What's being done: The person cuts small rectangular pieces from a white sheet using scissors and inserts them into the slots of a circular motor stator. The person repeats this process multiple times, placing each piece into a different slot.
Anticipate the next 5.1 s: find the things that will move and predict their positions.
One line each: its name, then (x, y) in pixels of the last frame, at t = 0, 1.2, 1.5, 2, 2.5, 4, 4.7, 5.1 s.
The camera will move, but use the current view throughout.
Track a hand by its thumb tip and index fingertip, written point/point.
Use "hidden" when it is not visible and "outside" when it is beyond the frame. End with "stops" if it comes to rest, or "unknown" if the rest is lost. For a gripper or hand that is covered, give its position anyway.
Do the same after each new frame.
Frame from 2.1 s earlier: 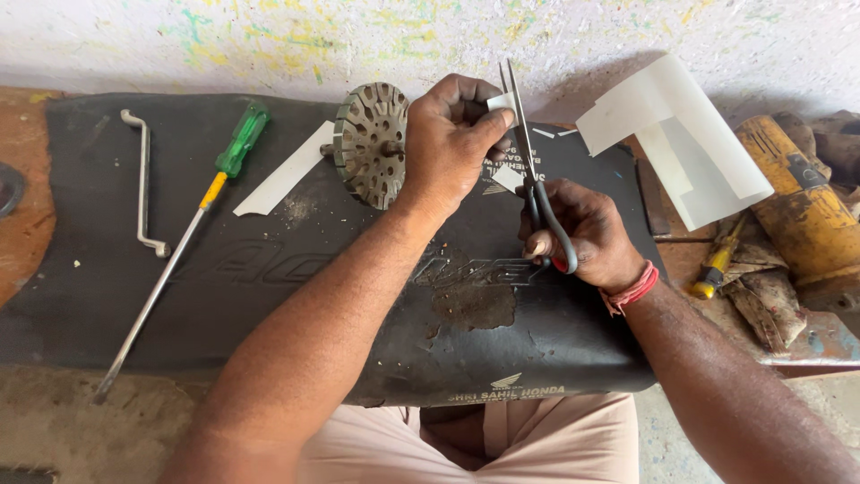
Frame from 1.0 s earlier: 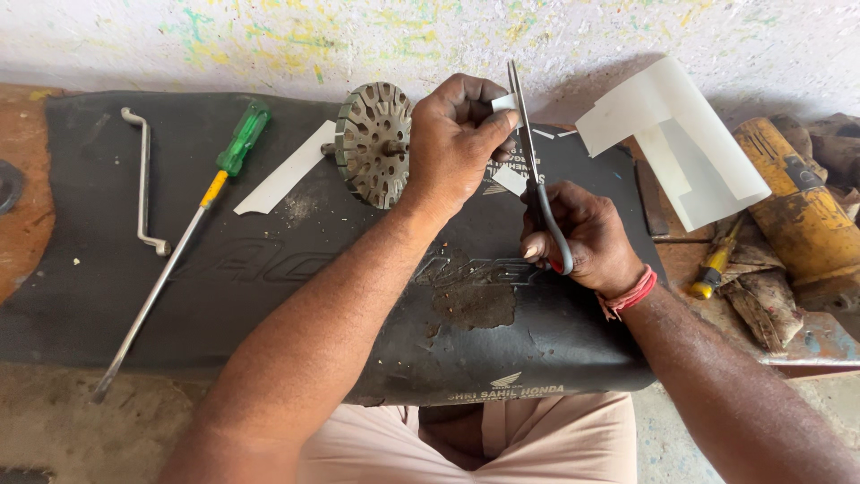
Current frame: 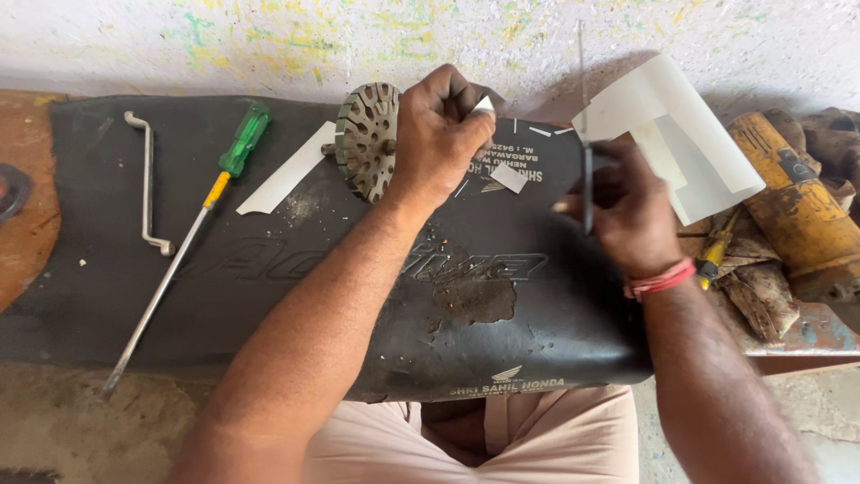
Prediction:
scissors with grey and red handles: (587, 148) (562, 174) (562, 174) (562, 174) (562, 174) (562, 174) (568, 160) (578, 170)
small white rectangular sheet piece: (484, 106) (506, 230) (506, 227) (503, 226) (505, 230) (509, 226) (506, 212) (505, 211)
left hand: (489, 115)/(473, 116) (504, 215)/(512, 176) (494, 219)/(497, 198) (490, 223)/(493, 211) (492, 225)/(496, 219) (506, 235)/(492, 220) (509, 226)/(492, 213) (506, 227)/(491, 216)
right hand: (555, 204)/(585, 152) (519, 231)/(517, 217) (516, 229)/(517, 219) (515, 227)/(516, 220) (522, 230)/(518, 227) (545, 177)/(533, 165) (536, 158)/(536, 132) (527, 159)/(536, 139)

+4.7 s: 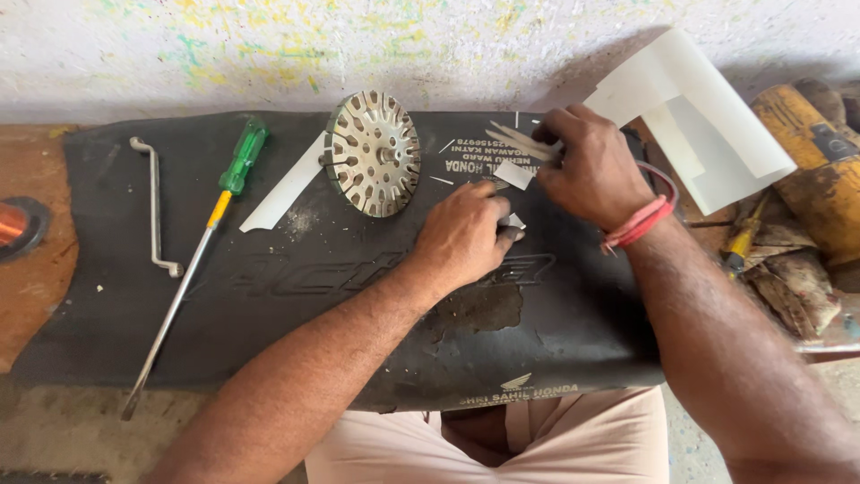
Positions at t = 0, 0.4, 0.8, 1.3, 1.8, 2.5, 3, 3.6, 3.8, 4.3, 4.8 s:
scissors with grey and red handles: (578, 164) (589, 175) (597, 183) (591, 201) (595, 199) (598, 200) (592, 202) stops
small white rectangular sheet piece: (513, 222) (512, 221) (498, 205) (498, 199) (499, 197) (508, 198) stops
left hand: (517, 237)/(498, 223) (513, 238)/(497, 226) (510, 217)/(484, 203) (502, 214)/(484, 203) (505, 215)/(484, 200) (507, 228)/(491, 219) (504, 243)/(493, 212) (504, 243)/(492, 216) (503, 244)/(495, 210) (504, 241)/(491, 220) (501, 242)/(496, 212)
right hand: (542, 164)/(541, 137) (533, 167)/(542, 144) (525, 176)/(534, 164) (518, 201)/(531, 187) (523, 195)/(540, 182) (522, 198)/(542, 182) (519, 197)/(532, 186) (530, 185)/(544, 179) (518, 195)/(527, 187) (525, 183)/(539, 177) (523, 190)/(529, 185)

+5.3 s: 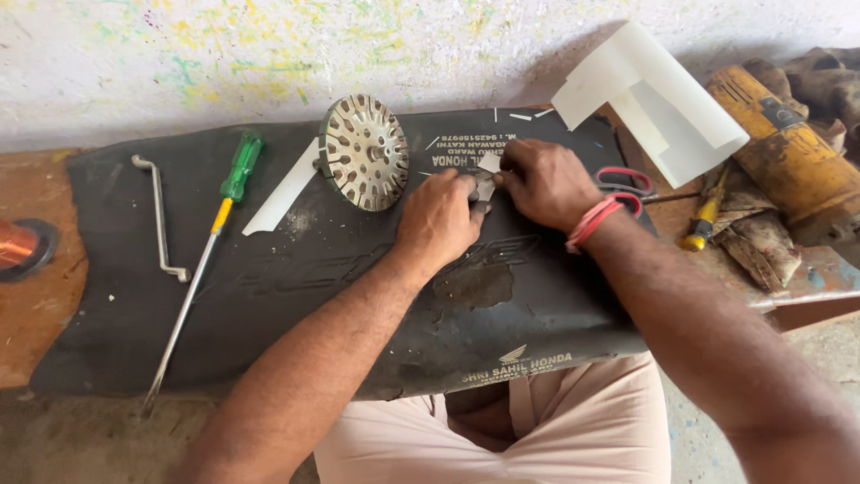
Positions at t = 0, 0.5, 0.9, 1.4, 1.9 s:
scissors with grey and red handles: (559, 184) (575, 172) (568, 182) stops
left hand: (486, 212)/(470, 194) (467, 188)/(460, 174) (457, 199)/(467, 150) (454, 209)/(469, 160) (453, 205)/(468, 160)
right hand: (501, 180)/(509, 168) (519, 177)/(514, 160) (509, 193)/(489, 184) (510, 198)/(494, 191) (508, 203)/(486, 186)

